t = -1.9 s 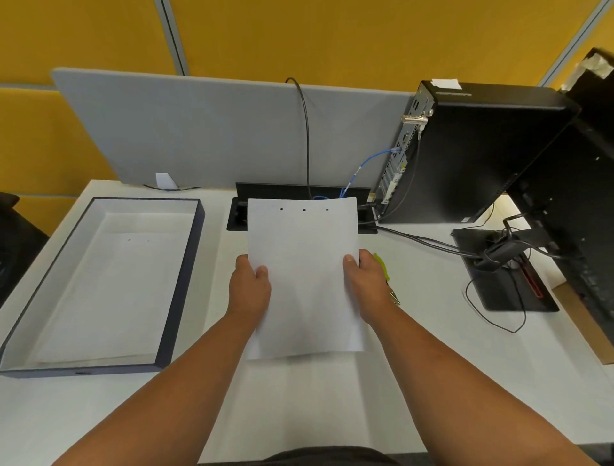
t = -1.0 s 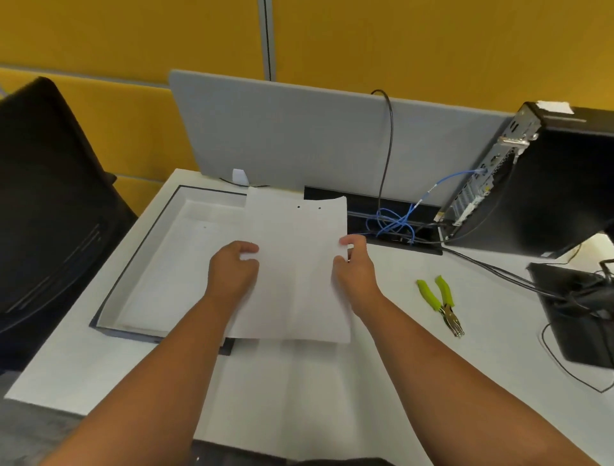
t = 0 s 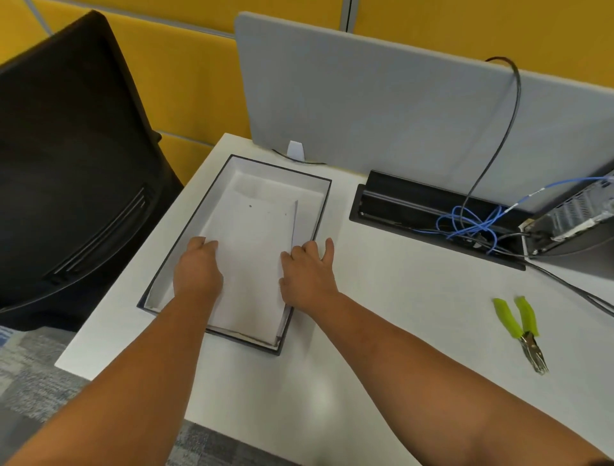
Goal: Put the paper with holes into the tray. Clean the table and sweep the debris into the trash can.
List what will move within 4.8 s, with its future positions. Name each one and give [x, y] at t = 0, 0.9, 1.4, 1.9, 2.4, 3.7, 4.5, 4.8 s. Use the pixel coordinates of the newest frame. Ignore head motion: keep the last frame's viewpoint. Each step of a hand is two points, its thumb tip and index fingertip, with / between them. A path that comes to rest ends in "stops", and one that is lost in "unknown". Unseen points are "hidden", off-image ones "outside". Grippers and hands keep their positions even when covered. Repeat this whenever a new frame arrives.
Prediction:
left hand: [208, 272]/[212, 244] [207, 271]/[212, 242] [248, 254]/[244, 228] [332, 254]/[333, 233] [392, 292]/[381, 263] [428, 264]/[409, 238] [386, 305]/[368, 279] [371, 306]/[354, 280]
right hand: [288, 280]/[288, 265] [281, 278]/[286, 261] [309, 261]/[310, 237] [382, 278]/[387, 252] [453, 315]/[462, 292] [476, 336]/[475, 312] [488, 337]/[490, 315] [492, 327]/[509, 311]

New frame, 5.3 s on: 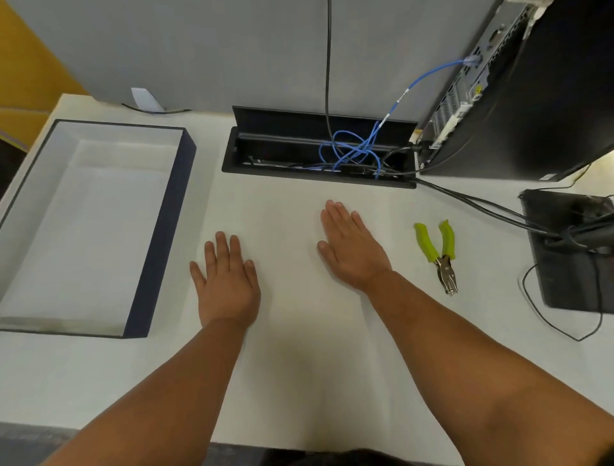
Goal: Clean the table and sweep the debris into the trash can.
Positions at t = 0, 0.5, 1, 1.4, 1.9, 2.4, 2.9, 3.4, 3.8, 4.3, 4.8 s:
left hand: [244, 262]/[228, 237] [245, 261]/[231, 239] [255, 282]/[240, 254] [262, 296]/[251, 267] [261, 294]/[252, 266] [262, 299]/[253, 269] [276, 344]/[265, 307] [277, 367]/[271, 331] [278, 390]/[278, 354] [281, 429]/[285, 394] [282, 442]/[283, 421]
right hand: [324, 240]/[328, 210] [314, 294]/[308, 258] [347, 298]/[339, 270] [335, 309]/[337, 270] [322, 293]/[317, 260] [350, 331]/[338, 313] [338, 332]/[328, 297] [338, 390]/[322, 355] [340, 417]/[326, 380] [374, 408]/[375, 367] [355, 404]/[345, 366]

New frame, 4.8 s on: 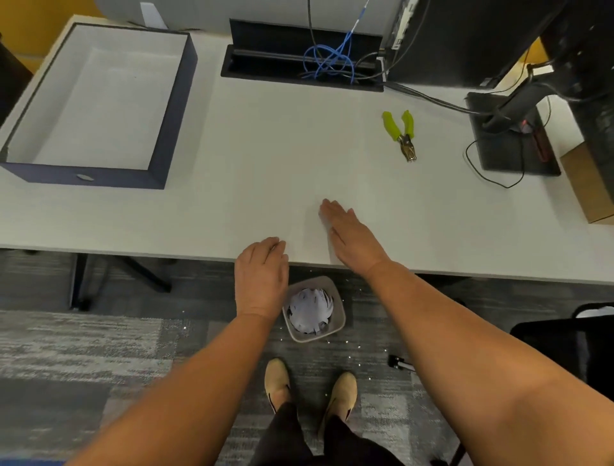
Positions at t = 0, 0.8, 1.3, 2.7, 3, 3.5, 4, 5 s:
left hand: [279, 257]/[279, 245] [284, 265]/[318, 269] [297, 264]/[324, 260] [299, 291]/[309, 296] [301, 277]/[307, 286] [300, 270]/[294, 284] [310, 259]/[297, 241] [304, 268]/[299, 232]
right hand: [337, 227]/[328, 202] [346, 243]/[336, 218] [343, 284]/[321, 269] [347, 261]/[339, 242] [347, 264]/[338, 244] [358, 259]/[350, 238] [373, 263]/[366, 233] [374, 266]/[367, 232]

